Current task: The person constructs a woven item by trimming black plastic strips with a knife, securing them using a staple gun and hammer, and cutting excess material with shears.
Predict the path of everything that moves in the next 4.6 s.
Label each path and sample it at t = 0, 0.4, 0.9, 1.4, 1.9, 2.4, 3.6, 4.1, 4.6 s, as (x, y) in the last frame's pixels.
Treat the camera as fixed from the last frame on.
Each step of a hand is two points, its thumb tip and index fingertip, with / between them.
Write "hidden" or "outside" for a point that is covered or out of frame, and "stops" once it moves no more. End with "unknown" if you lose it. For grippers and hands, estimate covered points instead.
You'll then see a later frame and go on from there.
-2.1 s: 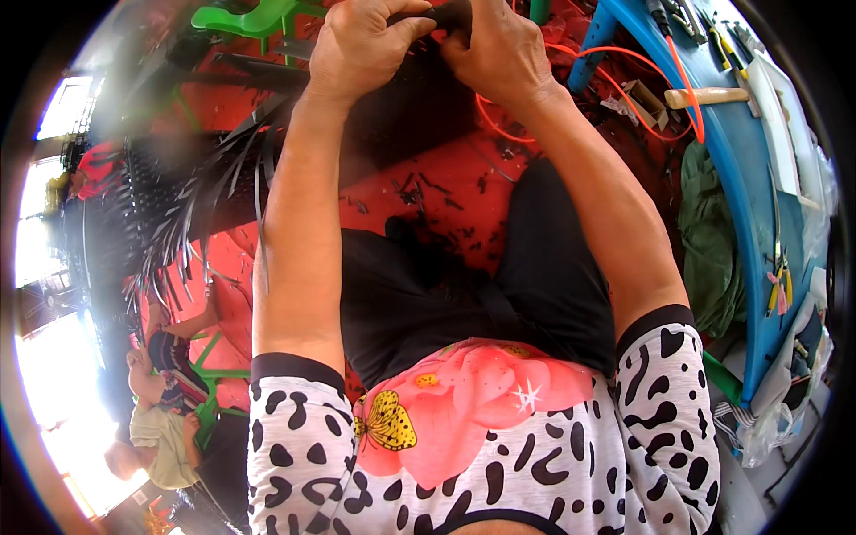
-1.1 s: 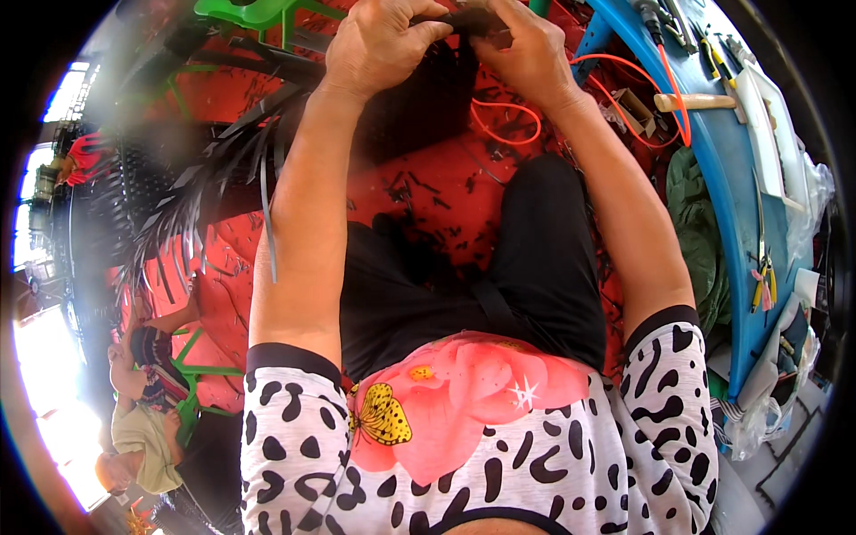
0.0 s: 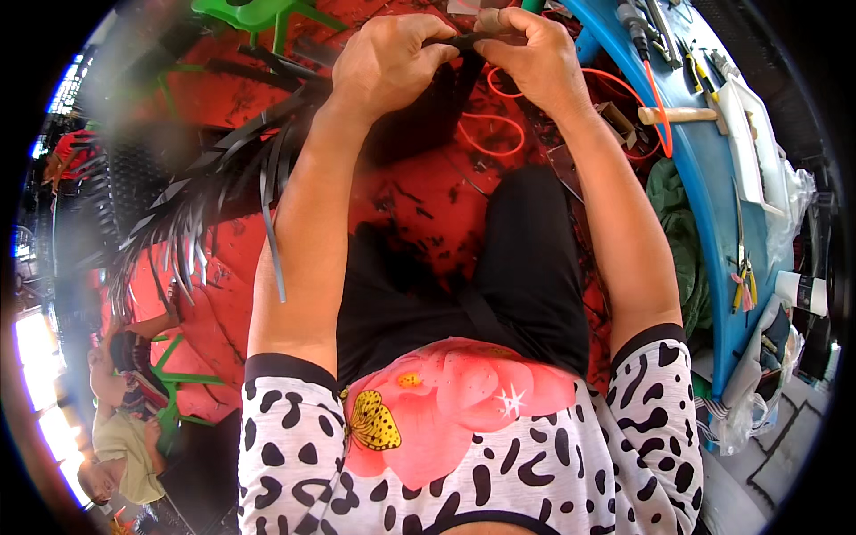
black woven plastic panel: (381, 123) (381, 136) stops
left hand: (453, 44)/(450, 34) (455, 55)/(456, 48) (463, 63)/(456, 47) (464, 59)/(459, 43) (465, 67)/(459, 51) (466, 62)/(457, 50) (462, 60)/(458, 48) (461, 61)/(456, 47) (456, 65)/(451, 48)
right hand: (485, 44)/(488, 18) (486, 50)/(483, 35) (486, 57)/(484, 42) (493, 56)/(490, 40) (503, 58)/(489, 39) (482, 49)/(472, 45) (491, 65)/(505, 34) (481, 63)/(490, 34) (500, 53)/(487, 45)

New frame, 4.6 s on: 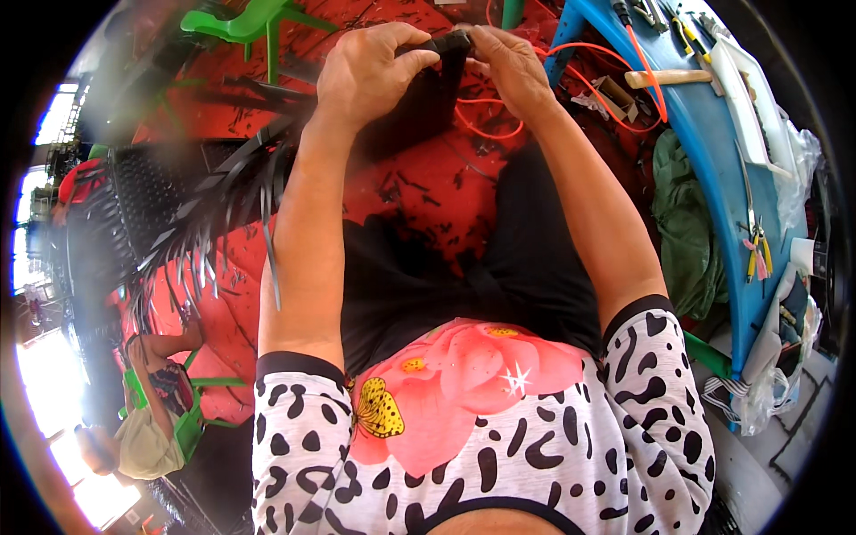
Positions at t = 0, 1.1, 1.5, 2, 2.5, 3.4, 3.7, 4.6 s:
black woven plastic panel: (372, 130) (359, 159) (362, 95) (334, 158) (354, 181) (356, 184) (364, 180) (350, 151)
gray pneumatic staple gun: (629, 8) outside outside outside (593, 181) (530, 191) (520, 198) (736, 174)
left hand: (428, 51)/(422, 35) (421, 106)/(418, 81) (443, 119)/(430, 90) (437, 89)/(431, 68) (462, 100)/(463, 79) (458, 100)/(467, 78) (453, 99)/(448, 49) (445, 85)/(448, 37)
right hand: (473, 33)/(461, 28) outside outside unknown

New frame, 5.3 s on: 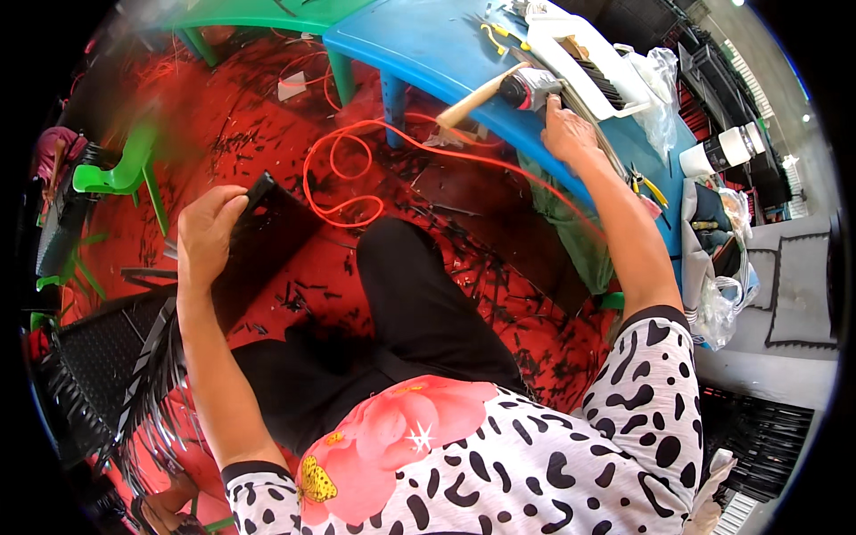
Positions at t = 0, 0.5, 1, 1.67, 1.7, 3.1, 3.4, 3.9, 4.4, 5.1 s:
black woven plastic panel: (234, 274) (233, 271) (230, 272) (236, 269) (237, 269) (228, 256) (228, 236) (231, 247) (234, 258) (225, 273)
wooden-handled hammer: (481, 95) (481, 95) (445, 69) (351, 148) (335, 163) (428, 50) (438, 58) stops
yellow-handled shears: (646, 189) (646, 189) (646, 189) (646, 189) (646, 189) (646, 189) (646, 189) (646, 189) (661, 204) (300, 168)
left hand: (239, 195)/(242, 191) (238, 197)/(241, 193) (245, 180)/(247, 175) (266, 196)/(238, 151) (266, 194)/(233, 145) (240, 183)/(211, 145) (235, 194)/(208, 153) (210, 183)/(192, 140) (230, 182)/(206, 133) (237, 189)/(205, 135)
right hand: (553, 127)/(559, 105) (472, 93)/(496, 69) (419, 66)/(454, 57) (407, 205)/(396, 159) (405, 211)/(393, 165) (455, 67)/(451, 46) (459, 42)/(462, 37) (641, 168)/(664, 168) (655, 199)/(668, 171) (362, 155)/(338, 111)

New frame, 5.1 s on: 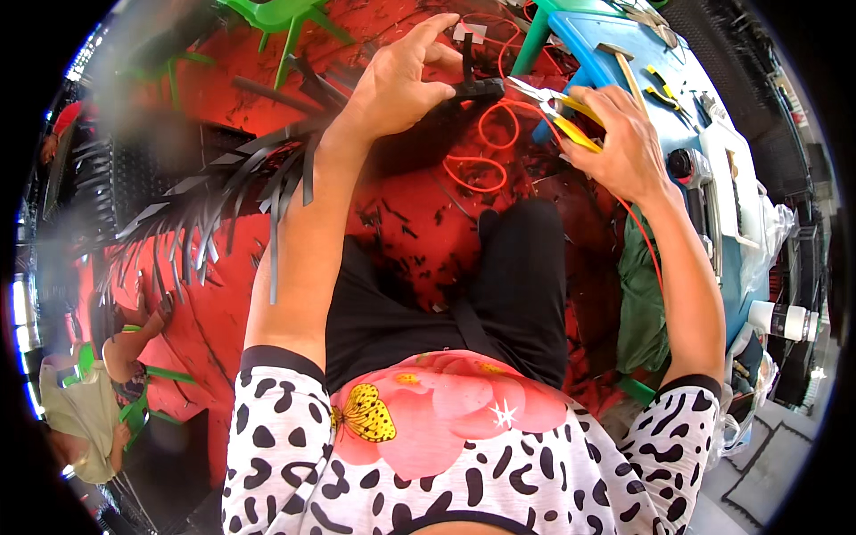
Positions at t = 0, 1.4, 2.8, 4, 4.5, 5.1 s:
black woven plastic panel: (381, 144) (390, 157) (370, 166) (376, 237) (376, 246) (380, 184)
yellow-handled shears: (562, 112) (707, 289) (717, 320) stops
black plastic strip: hidden hidden (509, 100) (517, 159) (489, 173) (481, 135)
left hand: (449, 80)/(454, 14) (433, 84)/(446, 44) (447, 67)/(435, 21) (490, 207)/(463, 181) (482, 211)/(467, 199) (454, 141)/(458, 116)
right hand: (573, 135)/(577, 88) (692, 286)/(714, 278) (483, 115)/(489, 106) (532, 172)/(516, 193) (478, 94)/(480, 123) (499, 54)/(485, 82)

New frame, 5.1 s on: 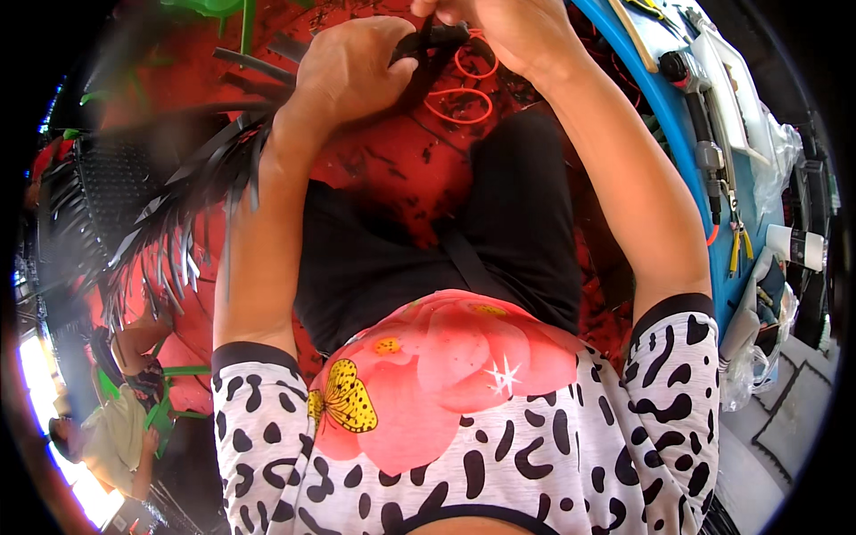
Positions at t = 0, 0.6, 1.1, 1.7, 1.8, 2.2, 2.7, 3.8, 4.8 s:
black woven plastic panel: (334, 114) (334, 102) (330, 90) (307, 72) (306, 71) (307, 72) (306, 78) (304, 65) (288, 75)
black plastic strip: (425, 29) (412, 5) outside outside outside outside outside outside outside
left hand: (409, 54)/(408, 28) (393, 35)/(381, 19) (389, 9)/outside outside outside outside outside outside outside
right hand: outside outside (480, 47)/(471, 45) (433, 110)/(435, 104) (432, 111)/(434, 105) (429, 118)/(432, 114) (430, 124)/(436, 119) (781, 453)/outside outside

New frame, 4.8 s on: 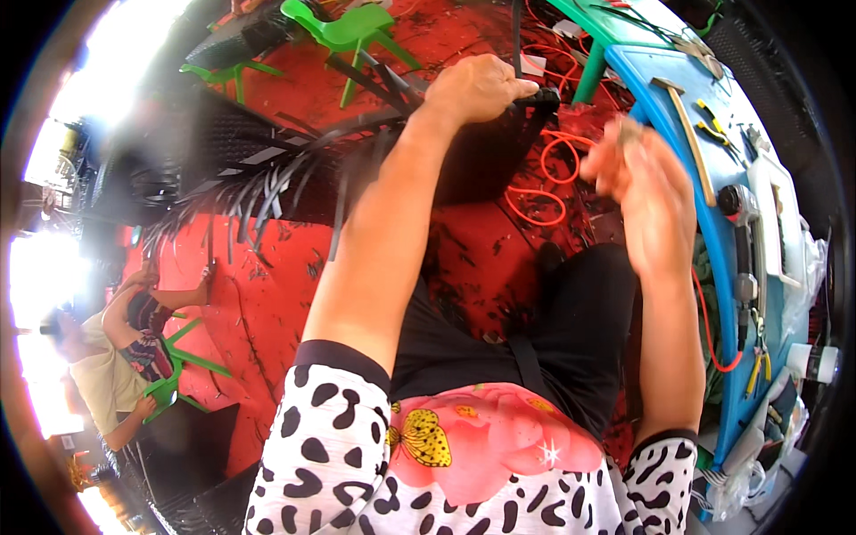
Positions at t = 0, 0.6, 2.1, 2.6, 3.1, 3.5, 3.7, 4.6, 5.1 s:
black woven plastic panel: (428, 158) (449, 170) (456, 161) (445, 171) (454, 167) (449, 171) (452, 174) (454, 171) (460, 166)
long metal knife with pink tag: (759, 314) (759, 314) (767, 312) (780, 328) (666, 278) (572, 174) (567, 172) (551, 172) (542, 159)
black plastic strip: (516, 43) (518, 65) (450, 40) (475, 51) (502, 65) (507, 72) (511, 72) (511, 71) hidden
left hand: (535, 85)/(501, 93) (532, 101)/(512, 104) (488, 99)/(480, 113) (513, 99)/(501, 105) (519, 104)/(510, 111) (519, 108)/(512, 112) (522, 110)/(513, 114) (515, 112)/(505, 116) (507, 98)/(501, 99)
right hand: (633, 140)/(606, 125) (541, 88)/(537, 79) (760, 318)/(768, 306) (778, 367)/(779, 359) (660, 310)/(645, 274) (586, 211)/(586, 167) (587, 201)/(581, 158) (566, 197)/(568, 155) (571, 177)/(563, 143)

